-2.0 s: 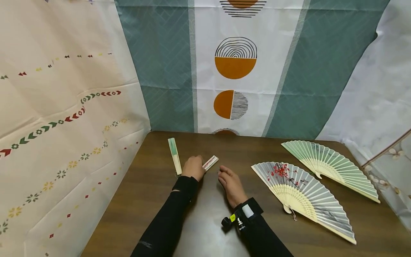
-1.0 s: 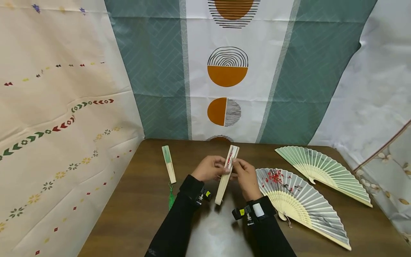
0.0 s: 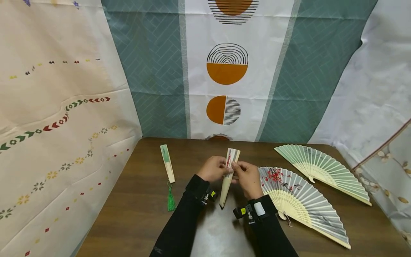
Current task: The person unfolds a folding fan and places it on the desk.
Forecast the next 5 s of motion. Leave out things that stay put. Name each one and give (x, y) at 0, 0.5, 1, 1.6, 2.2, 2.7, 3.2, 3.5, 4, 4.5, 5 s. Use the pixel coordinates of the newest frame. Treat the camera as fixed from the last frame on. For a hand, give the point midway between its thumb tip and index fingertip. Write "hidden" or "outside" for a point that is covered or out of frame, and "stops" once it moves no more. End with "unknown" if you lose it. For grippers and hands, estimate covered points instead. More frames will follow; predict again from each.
white folding fan with red blossoms: (228, 177) (230, 170) (230, 167) (230, 164) (230, 161) (230, 160) (230, 158) (231, 155) (231, 153) stops
left hand: (229, 170) (227, 165) (225, 161) (221, 157) (217, 155) (216, 155) (214, 154) (212, 152) (211, 151) stops
right hand: (230, 163) (236, 162) (238, 161) (241, 161) (244, 159) (246, 159) (248, 160) (251, 160) (253, 159) stops

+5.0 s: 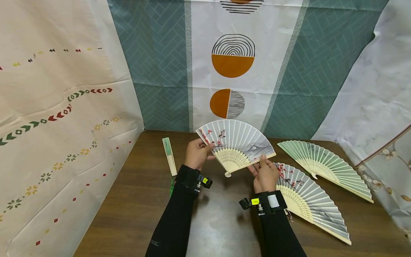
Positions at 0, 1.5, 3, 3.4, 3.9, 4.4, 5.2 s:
white folding fan with red blossoms: (234, 145) (235, 140) (239, 132) (240, 131) (242, 134) (242, 163) (244, 209)
left hand: (212, 143) (210, 140) (212, 136) (213, 136) (212, 137) (205, 156) (202, 195)
right hand: (259, 155) (264, 155) (274, 157) (275, 157) (278, 160) (280, 193) (286, 253)

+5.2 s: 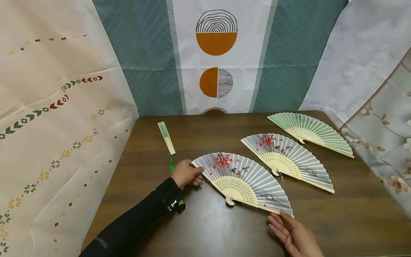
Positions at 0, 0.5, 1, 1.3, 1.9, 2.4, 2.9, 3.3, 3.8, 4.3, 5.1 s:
green folding fan with green tassel: (167, 138) (167, 138) (167, 138) (166, 140) (173, 147) (179, 147) (212, 138) (215, 140) (218, 137) (218, 131) (218, 126)
left hand: (199, 170) (201, 175) (181, 147) (175, 131) (170, 150) (179, 152) (211, 137) (217, 139) (216, 138) (212, 132) (206, 128)

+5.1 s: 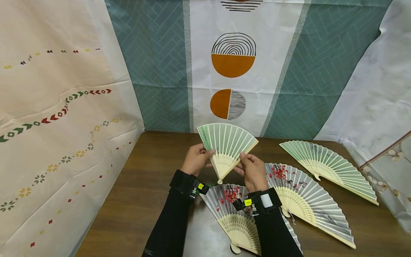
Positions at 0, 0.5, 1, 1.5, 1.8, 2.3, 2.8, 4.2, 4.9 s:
green folding fan with green tassel: (225, 150) (226, 146) (227, 143) (227, 140) (227, 139) (227, 137) (228, 135) (231, 128) (230, 128)
left hand: (212, 150) (210, 149) (209, 146) (207, 145) (207, 145) (206, 145) (206, 144) (206, 138) (206, 140)
right hand: (239, 155) (243, 154) (246, 153) (248, 152) (249, 153) (252, 152) (254, 152) (260, 152) (260, 152)

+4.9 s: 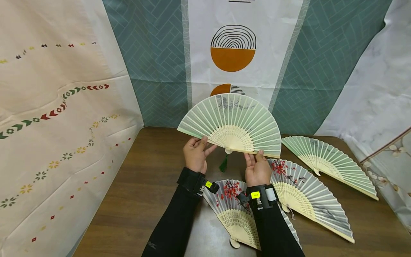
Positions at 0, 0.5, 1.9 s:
green folding fan with green tassel: (230, 124) (221, 129) (178, 151)
left hand: (205, 136) (195, 142) (151, 167)
right hand: (260, 148) (250, 149) (204, 151)

